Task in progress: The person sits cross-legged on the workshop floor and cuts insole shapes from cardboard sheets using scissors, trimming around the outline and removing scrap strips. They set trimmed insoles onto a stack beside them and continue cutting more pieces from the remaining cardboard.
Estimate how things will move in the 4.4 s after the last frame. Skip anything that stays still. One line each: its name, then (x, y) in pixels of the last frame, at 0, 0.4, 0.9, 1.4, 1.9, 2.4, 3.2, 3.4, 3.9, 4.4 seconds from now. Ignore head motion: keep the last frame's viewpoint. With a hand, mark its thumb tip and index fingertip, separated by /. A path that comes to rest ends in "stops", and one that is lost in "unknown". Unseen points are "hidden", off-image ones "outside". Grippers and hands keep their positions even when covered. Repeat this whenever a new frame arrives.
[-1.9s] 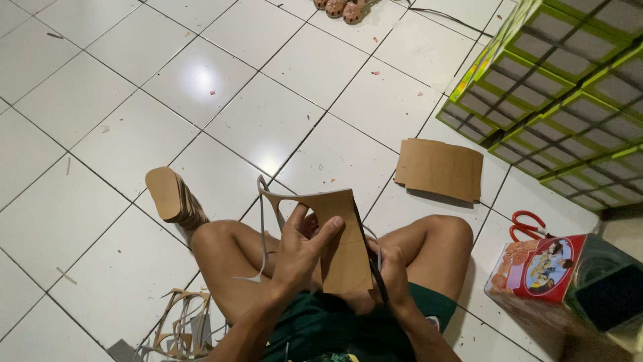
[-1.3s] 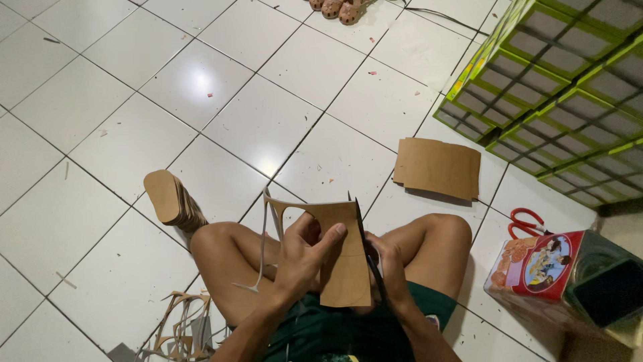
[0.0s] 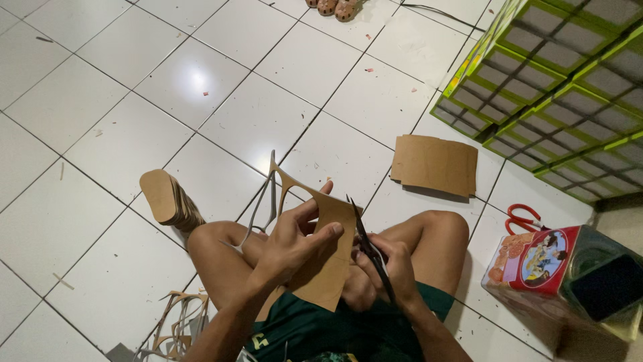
black scissors: (368, 246) (368, 249) (358, 235) (354, 228) (358, 233) (360, 237) (359, 234) (359, 236) (360, 238) (359, 233)
brown cardboard insole piece: (327, 251) (318, 246) (312, 218) (306, 225) (303, 221) (301, 218) (300, 215) (299, 215) (299, 210) (302, 198)
thin cardboard scrap strip: (267, 193) (264, 190) (278, 175) (283, 174) (292, 167) (297, 162) (303, 148) (308, 159) (316, 152) (322, 145)
left hand: (342, 227)/(329, 190) (333, 227)/(327, 186) (347, 231)/(334, 210) (331, 211)/(344, 211) (329, 212)/(317, 187) (330, 213)/(321, 185) (325, 214)/(323, 194) (324, 214)/(322, 194) (320, 214)/(321, 198) (324, 209)/(333, 210)
right hand: (356, 251)/(353, 245) (357, 254)/(355, 248) (346, 233)/(344, 234) (343, 227)/(336, 227) (345, 232)/(342, 229) (348, 237)/(342, 230) (345, 234)/(347, 238) (344, 236)/(346, 241) (346, 241)/(341, 234) (345, 233)/(344, 231)

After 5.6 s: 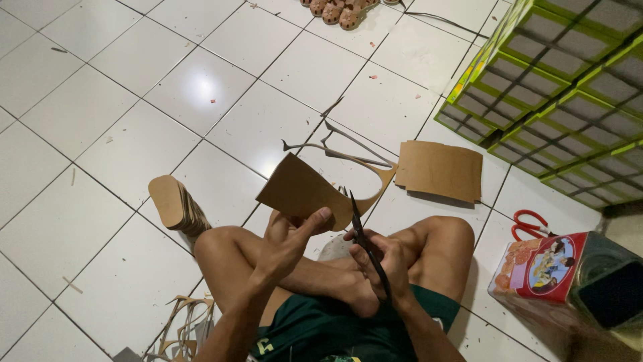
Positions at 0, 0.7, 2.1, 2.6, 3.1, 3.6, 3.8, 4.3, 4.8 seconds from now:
black scissors: (364, 242) (361, 243) (359, 245) (359, 244) (356, 245) (357, 246) (358, 247) (353, 251) (353, 254)
brown cardboard insole piece: (304, 195) (306, 187) (309, 191) (313, 190) (309, 189) (317, 196) (318, 198) (314, 205) (314, 204)
thin cardboard scrap strip: (352, 154) (364, 157) (365, 160) (376, 168) (367, 171) (378, 175) (374, 177) (346, 201) (337, 180)
left hand: (326, 212)/(327, 211) (322, 206)/(317, 196) (322, 211)/(317, 199) (322, 210)/(318, 196) (316, 203)/(313, 188) (323, 212)/(320, 195) (322, 213)/(321, 198) (310, 203)/(306, 181) (309, 206)/(303, 183)
right hand: (350, 245)/(348, 241) (345, 246)/(346, 241) (343, 247)/(346, 250) (343, 249)/(343, 243) (340, 251)/(341, 246) (341, 250)/(341, 248) (343, 250)/(346, 252) (342, 258)/(345, 270) (348, 261)/(340, 256)

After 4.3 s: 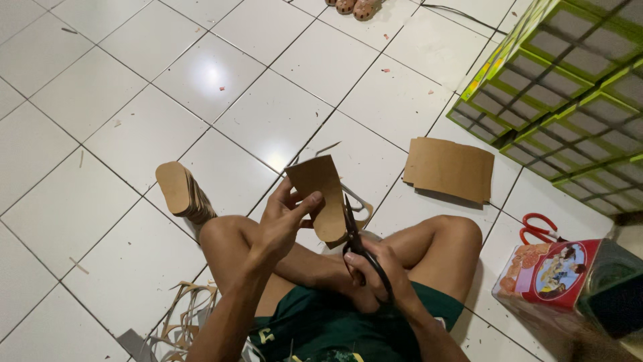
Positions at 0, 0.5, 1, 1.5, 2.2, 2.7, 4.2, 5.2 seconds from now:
black scissors: (359, 246) (358, 249) (363, 255) (367, 259) (371, 257) (371, 258) (371, 249) (371, 238)
brown cardboard insole piece: (321, 198) (321, 198) (326, 206) (330, 211) (340, 227) (342, 230) (345, 252) (333, 224)
thin cardboard scrap strip: (354, 196) (346, 175) (366, 161) (365, 181) (370, 181) (366, 189) (372, 195) (379, 198)
left hand: (318, 197)/(314, 174) (317, 199)/(311, 176) (326, 206)/(318, 181) (330, 212)/(321, 186) (337, 214)/(332, 197) (339, 217)/(335, 199) (347, 232)/(345, 212) (314, 196)/(319, 176)
right hand: (347, 253)/(350, 265) (353, 257)/(345, 251) (346, 253)/(345, 247) (348, 252)/(345, 236) (358, 252)/(349, 233) (359, 253)/(354, 249) (360, 254)/(358, 245) (358, 239)/(353, 239)

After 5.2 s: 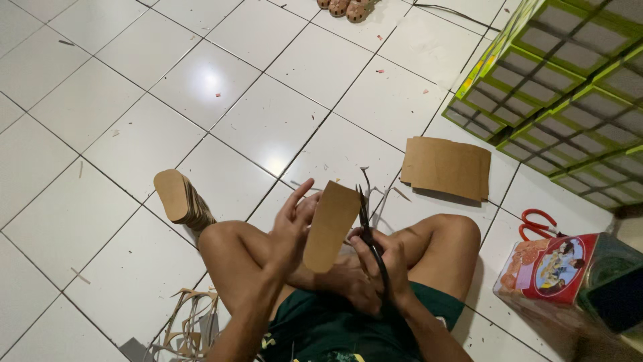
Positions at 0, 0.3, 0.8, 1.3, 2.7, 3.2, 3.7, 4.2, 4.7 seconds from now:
black scissors: (369, 239) (350, 230) (352, 226) (357, 230) (354, 232) (357, 235) stops
brown cardboard insole piece: (331, 226) (313, 213) (316, 222) (312, 222) (302, 212) (303, 214) (302, 211) (300, 204) (302, 211)
thin cardboard scrap strip: (376, 199) (371, 199) (365, 189) (362, 198) (361, 202) (358, 203) (338, 180) (336, 172) (334, 163)
left hand: (310, 199)/(315, 178) (331, 208)/(302, 182) (332, 211)/(308, 190) (330, 215)/(309, 188) (321, 209)/(327, 201) (326, 212)/(328, 200) (325, 212)/(324, 214) (320, 206)/(324, 205) (324, 215)/(327, 208)
right hand: (356, 240)/(351, 240) (338, 229)/(339, 228) (342, 223)/(336, 220) (345, 229)/(342, 233) (338, 236)/(338, 225) (344, 235)/(341, 230) (346, 238)/(343, 233) (340, 241)/(336, 228) (342, 238)/(341, 234)

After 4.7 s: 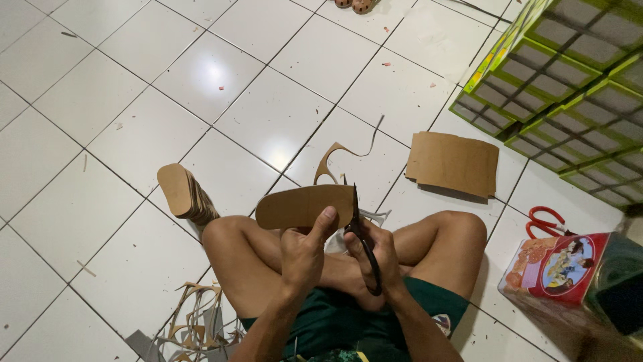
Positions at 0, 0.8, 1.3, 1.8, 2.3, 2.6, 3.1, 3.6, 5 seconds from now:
thin cardboard scrap strip: (339, 159) (339, 171) (341, 179) (325, 180) (344, 187) (347, 185) (372, 204) (361, 200) (360, 203)
right hand: (346, 235)/(344, 231) (349, 241)/(345, 234) (347, 245)/(345, 237) (348, 241)/(347, 236) (349, 245)/(346, 238) (348, 243)/(348, 239) (351, 241)/(348, 230) (349, 244)/(352, 247) (345, 246)/(345, 239)

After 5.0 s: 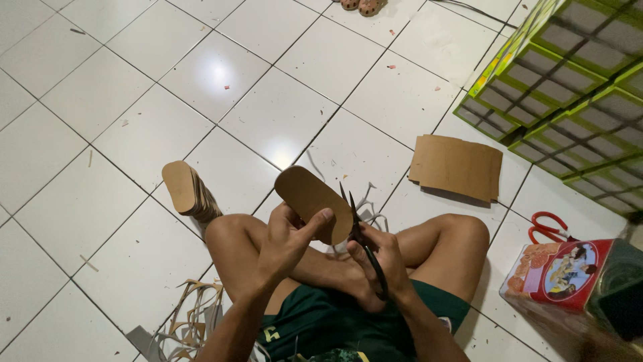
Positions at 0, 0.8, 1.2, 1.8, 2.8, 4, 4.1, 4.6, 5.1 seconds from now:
black scissors: (360, 237) (364, 240) (363, 241) (381, 235) (362, 219) (389, 209) (378, 214) (378, 210) (364, 236)
brown cardboard insole piece: (313, 204) (316, 200) (318, 203) (334, 241) (330, 244) (350, 194) (328, 214) (317, 218) (271, 215)
thin cardboard scrap strip: (364, 204) (361, 202) (360, 197) (372, 164) stops
left hand: (328, 213)/(328, 207) (329, 211)/(329, 203) (329, 215)/(329, 203) (334, 239)/(338, 233) (319, 234)/(317, 224) (340, 233)/(341, 223) (349, 232)/(349, 219) (335, 219)/(335, 206) (300, 211)/(301, 202)
right hand: (348, 246)/(348, 239) (350, 246)/(349, 242) (349, 247)/(349, 243) (357, 250)/(357, 228) (345, 231)/(344, 211) (359, 214)/(369, 196) (348, 227)/(356, 207) (352, 224)/(360, 209) (346, 248)/(356, 219)

